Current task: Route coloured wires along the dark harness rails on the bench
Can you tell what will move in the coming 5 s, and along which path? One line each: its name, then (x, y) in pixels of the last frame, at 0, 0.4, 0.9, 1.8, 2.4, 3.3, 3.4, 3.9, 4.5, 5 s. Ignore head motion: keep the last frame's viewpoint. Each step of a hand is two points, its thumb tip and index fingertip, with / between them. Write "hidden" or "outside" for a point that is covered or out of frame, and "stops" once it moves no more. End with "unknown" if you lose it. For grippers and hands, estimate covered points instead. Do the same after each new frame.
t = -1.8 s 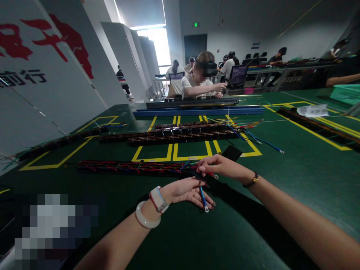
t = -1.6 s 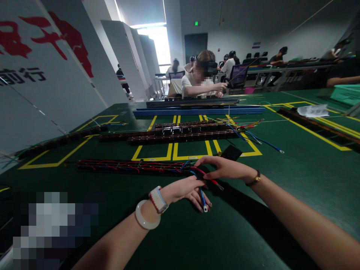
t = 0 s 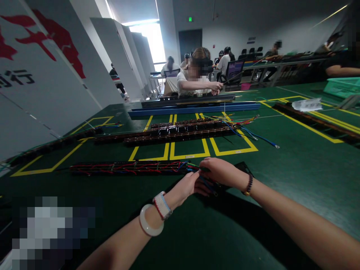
black plastic end cover: (242, 170) (239, 168) (244, 168) (245, 166) (243, 187) (237, 175) (238, 175) (236, 186) (233, 202) (235, 199)
blue wire with ring terminal: (205, 182) (207, 181) (205, 178) (197, 172) (192, 170) (205, 181) stops
left hand: (202, 171)/(207, 177) (201, 171)/(205, 176) (205, 173)/(208, 173) (206, 178)/(209, 171) (200, 168)/(204, 171) (197, 165)/(202, 169) (197, 165)/(202, 170) (199, 166)/(205, 170) (201, 168)/(204, 175) (202, 169)/(203, 174)
right hand: (203, 172)/(204, 172) (204, 172)/(203, 173) (207, 172)/(203, 170) (208, 177)/(206, 171) (209, 180)/(202, 166) (204, 179)/(218, 173) (203, 182)/(218, 174) unknown

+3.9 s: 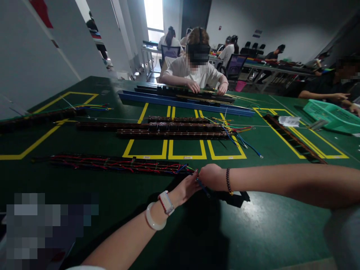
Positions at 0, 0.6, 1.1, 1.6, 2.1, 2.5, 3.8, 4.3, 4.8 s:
black plastic end cover: (229, 193) (225, 206) (226, 204) (230, 180) (216, 163) (213, 153) (224, 164) stops
red wire with ring terminal: (201, 178) (200, 178) (202, 180) (206, 182) (202, 184) (197, 185) (198, 170) (193, 168) (187, 165)
green and yellow wire: (192, 170) (193, 171) (199, 172) (202, 170) (197, 159) (195, 154) (209, 159) stops
left hand: (199, 172)/(205, 176) (200, 173)/(202, 179) (201, 174)/(201, 178) (200, 173)/(204, 177) (198, 172)/(201, 178) (197, 172)/(198, 180) (198, 173)/(201, 176) (199, 174)/(201, 173) unknown

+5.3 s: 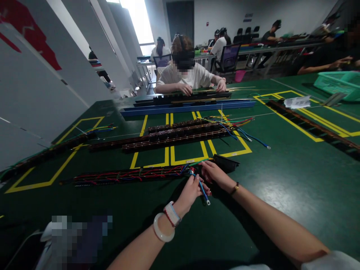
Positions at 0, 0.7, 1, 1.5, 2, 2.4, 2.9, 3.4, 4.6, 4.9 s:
black plastic end cover: (225, 164) (225, 164) (225, 164) (225, 164) (225, 164) (225, 164) (224, 176) (231, 197) (229, 177) (219, 160)
blue wire with ring terminal: (202, 189) (183, 192) (198, 191) (200, 190) (200, 190) (201, 190) (205, 186) (196, 173) (207, 186) (206, 187)
red wire with ring terminal: (193, 170) (193, 170) (193, 170) (193, 170) (203, 174) (205, 168) (207, 175) hidden (209, 180) (208, 183)
left hand: (201, 175)/(202, 180) (199, 182)/(193, 189) (200, 179)/(201, 188) (192, 179)/(199, 180) (194, 173)/(204, 177) (197, 174)/(204, 177) (202, 168)/(208, 166) (203, 169)/(206, 171) (201, 170)/(205, 176) (203, 171)/(206, 177)
right hand: (201, 163)/(200, 167) (203, 159)/(203, 165) (202, 161)/(200, 167) (199, 155)/(197, 161) (201, 176)/(191, 168) (205, 173)/(203, 164) (204, 174)/(210, 173) (207, 177)/(204, 176) (209, 165)/(211, 166) (208, 154)/(208, 154)

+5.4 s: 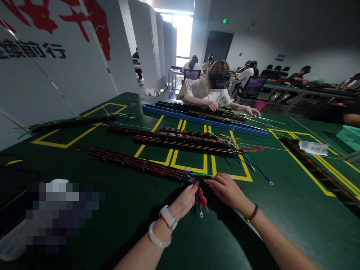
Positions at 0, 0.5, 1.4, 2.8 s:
blue wire with ring terminal: (199, 200) (199, 201) hidden (191, 194)
red wire with ring terminal: (202, 196) (202, 193) (180, 173) (187, 179)
left hand: (198, 183)/(201, 189) (196, 183)/(200, 189) (202, 195)/(201, 188) (170, 178)/(174, 169)
right hand: (212, 187)/(205, 181) (209, 200)/(200, 194) (178, 176)/(176, 171) (189, 210)/(190, 212)

